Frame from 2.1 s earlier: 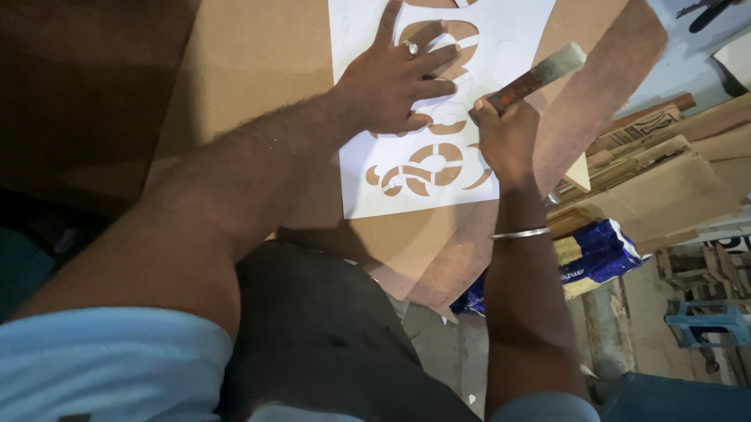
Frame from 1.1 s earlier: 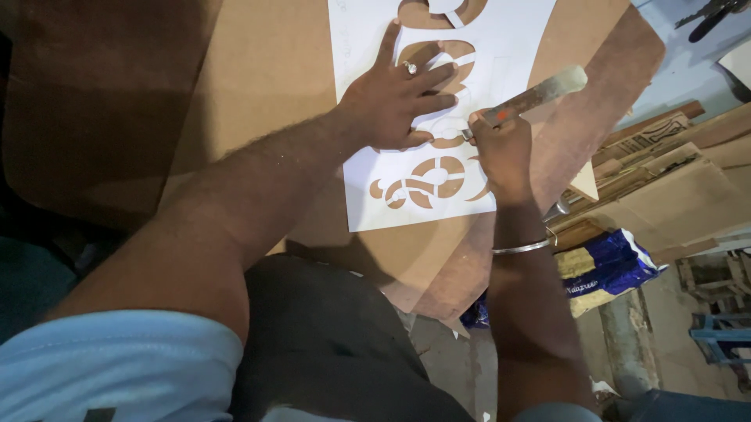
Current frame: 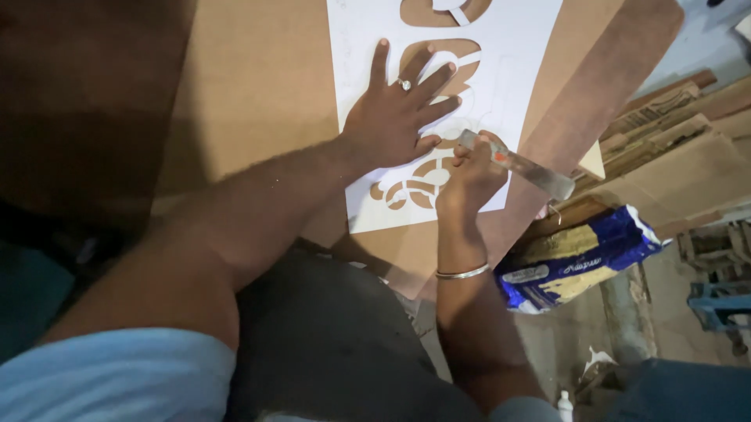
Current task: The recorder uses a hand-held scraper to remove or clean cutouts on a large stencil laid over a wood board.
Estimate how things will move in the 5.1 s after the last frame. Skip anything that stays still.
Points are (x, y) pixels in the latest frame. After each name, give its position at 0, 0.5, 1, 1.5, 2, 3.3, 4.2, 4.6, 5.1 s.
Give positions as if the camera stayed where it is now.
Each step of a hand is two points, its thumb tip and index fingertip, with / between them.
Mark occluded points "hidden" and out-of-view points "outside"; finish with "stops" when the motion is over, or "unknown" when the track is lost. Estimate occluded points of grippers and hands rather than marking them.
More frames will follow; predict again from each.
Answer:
flat metal scraper blade: (516, 164) (505, 171) (509, 171) (507, 171) (506, 171) (504, 164) (526, 130) (515, 124) (508, 118)
white paper stencil: (439, 75) (445, 92) (445, 92) (445, 92) (445, 92) (445, 92) (461, 84) stops
left hand: (437, 144)/(456, 100) (437, 140)/(456, 105) (440, 140)/(460, 104) (440, 141)/(461, 104) (440, 142)/(460, 105) (440, 142)/(459, 106) (432, 129)/(466, 103) stops
right hand: (485, 137)/(481, 130) (473, 148)/(468, 140) (476, 147)/(471, 140) (471, 147)/(471, 140) (468, 146)/(465, 139) (463, 148)/(459, 142) (479, 130)/(476, 128) (466, 130)/(466, 129) (464, 128)/(463, 127)

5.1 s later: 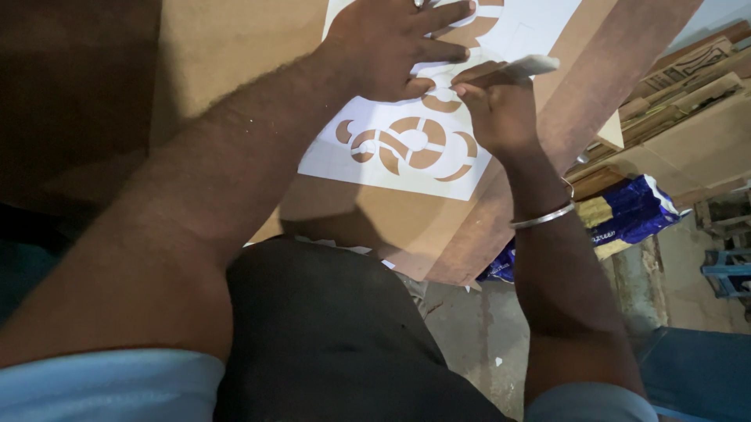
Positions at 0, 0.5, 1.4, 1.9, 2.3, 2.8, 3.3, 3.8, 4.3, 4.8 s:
flat metal scraper blade: (507, 73) (501, 67) (543, 71) (534, 73) (530, 76) (521, 92) (517, 69) (498, 60) (499, 62) (509, 58)
left hand: (426, 88)/(461, 53) (419, 86)/(453, 50) (414, 86)/(450, 50) (418, 97)/(449, 49) (418, 95)/(450, 46) (419, 83)/(448, 44) (417, 70)/(448, 45) (412, 66)/(448, 43) (410, 70)/(449, 42) (432, 59)/(468, 5)
right hand: (459, 88)/(458, 87) (452, 86)/(454, 86) (473, 84)/(469, 85) (474, 84)/(469, 84) (478, 73)/(463, 73) (486, 75)/(468, 72) (474, 63)/(459, 65) (448, 69)/(437, 69) (451, 68)/(442, 68) (467, 60)/(459, 55)

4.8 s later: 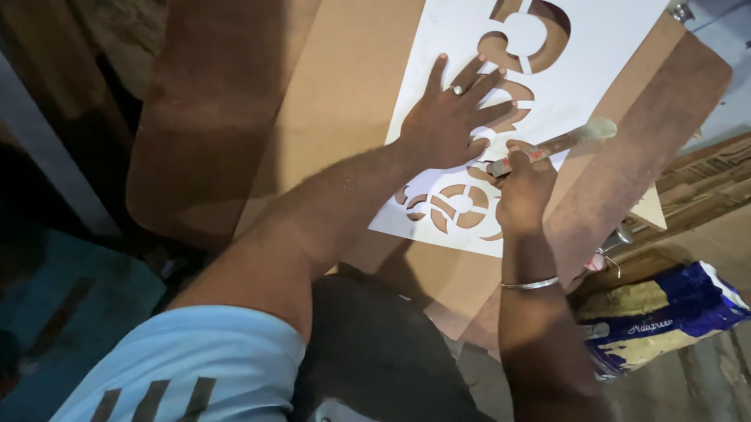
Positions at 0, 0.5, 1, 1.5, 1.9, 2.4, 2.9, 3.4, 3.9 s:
flat metal scraper blade: (552, 147) (546, 140) (545, 142) (550, 159) (555, 148) (555, 135) (549, 143) (545, 147) (509, 167)
left hand: (482, 147)/(511, 108) (492, 141)/(508, 93) (492, 140)/(504, 91) (484, 149)/(505, 97) (461, 159)/(502, 112) (459, 156)/(470, 152) (458, 158)/(477, 147) (459, 158)/(490, 130) (460, 160)/(491, 128)
right hand: (513, 148)/(507, 145) (512, 141)/(513, 142) (510, 147)/(512, 147) (506, 158)/(514, 153) (509, 157)/(511, 152) (510, 151)/(514, 147) (508, 158)/(511, 154) (507, 163)/(510, 158) (481, 191)/(481, 183)

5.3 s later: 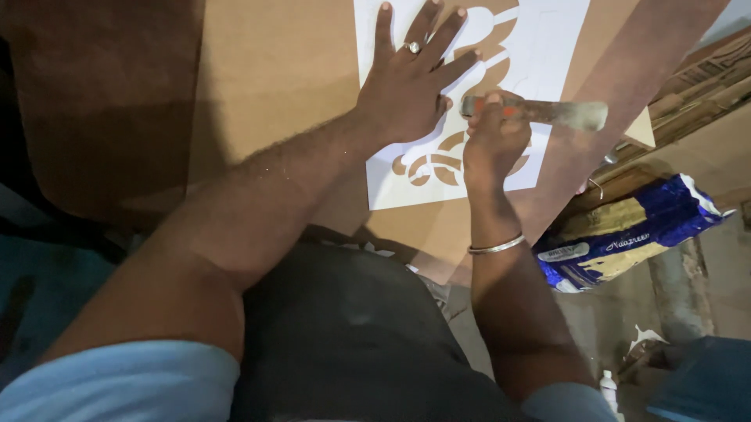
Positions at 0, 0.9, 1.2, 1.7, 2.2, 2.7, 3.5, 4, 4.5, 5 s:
flat metal scraper blade: (533, 111) (526, 107) (518, 111) (530, 118) (518, 126) (557, 121) (551, 102) (555, 84) (550, 89) (551, 92)
left hand: (446, 107)/(472, 56) (444, 111)/(469, 59) (444, 111)/(468, 60) (443, 113)/(469, 62) (440, 121)/(465, 69) (419, 130)/(448, 93) (423, 128)/(447, 88) (429, 122)/(456, 83) stops
right hand: (495, 97)/(484, 99) (485, 97)/(477, 98) (481, 103)/(473, 104) (482, 107)/(478, 104) (480, 116)/(477, 112) (514, 109)/(513, 101) (507, 95)/(503, 92) (509, 86)/(508, 89) (504, 88)/(502, 93) (504, 92)/(500, 97)

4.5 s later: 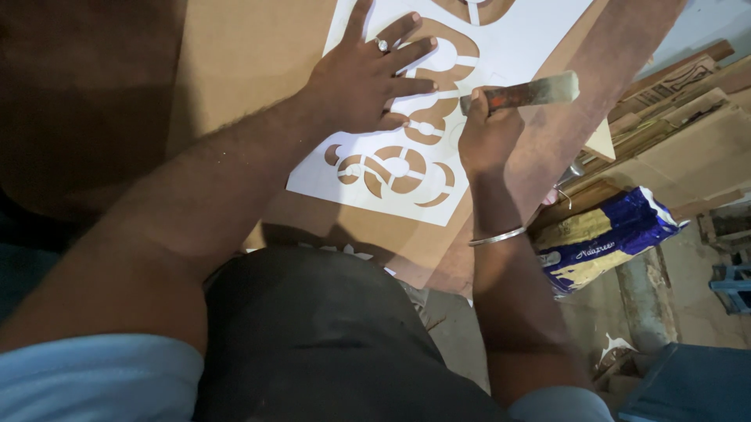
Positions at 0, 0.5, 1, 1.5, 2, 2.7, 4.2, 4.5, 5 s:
flat metal scraper blade: (520, 95) (521, 98) (522, 107) (519, 108) (518, 110) (518, 118) (512, 115) stops
white paper stencil: (451, 48) (451, 48) (451, 48) (451, 48) (451, 48) (456, 18) (470, 10) stops
left hand: (404, 128)/(430, 87) (404, 128)/(428, 88) (403, 129)/(427, 88) (402, 129)/(426, 88) (404, 129)/(427, 88) (373, 103)/(408, 67) (415, 123)/(433, 85) (419, 122)/(441, 75) (421, 119)/(441, 70)
right hand: (477, 93)/(475, 98) (477, 97)/(474, 102) (481, 97)/(477, 98) (478, 98)/(474, 99) (478, 101)/(473, 100) (476, 106)/(472, 100) stops

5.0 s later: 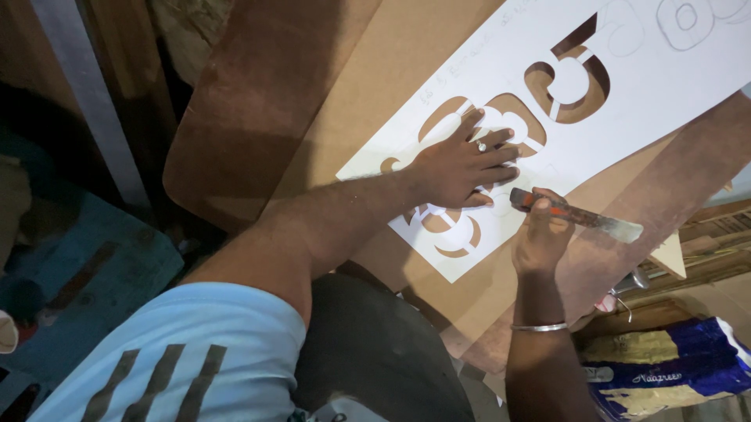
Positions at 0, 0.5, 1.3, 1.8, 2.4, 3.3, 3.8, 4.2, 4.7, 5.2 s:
flat metal scraper blade: (575, 215) (576, 214) (592, 194) (588, 168) (579, 163) (565, 156) (596, 194) (580, 230) (549, 257) (536, 269)
left hand: (490, 206)/(513, 170) (490, 207)/(511, 174) (488, 213)/(507, 184) (490, 212)/(502, 181) (495, 210)/(503, 176) (492, 211)/(500, 179) (488, 216)/(509, 181) (480, 216)/(508, 176) (477, 218)/(503, 178) (476, 206)/(496, 173)
right hand: (545, 205)/(539, 192) (546, 203)/(540, 191) (554, 182)/(549, 175) (544, 171)/(540, 169) (535, 172)/(537, 172) (530, 172)/(534, 174) (538, 184)/(535, 180) (540, 204)/(539, 200) (533, 236)/(520, 229) (518, 248)/(514, 242)

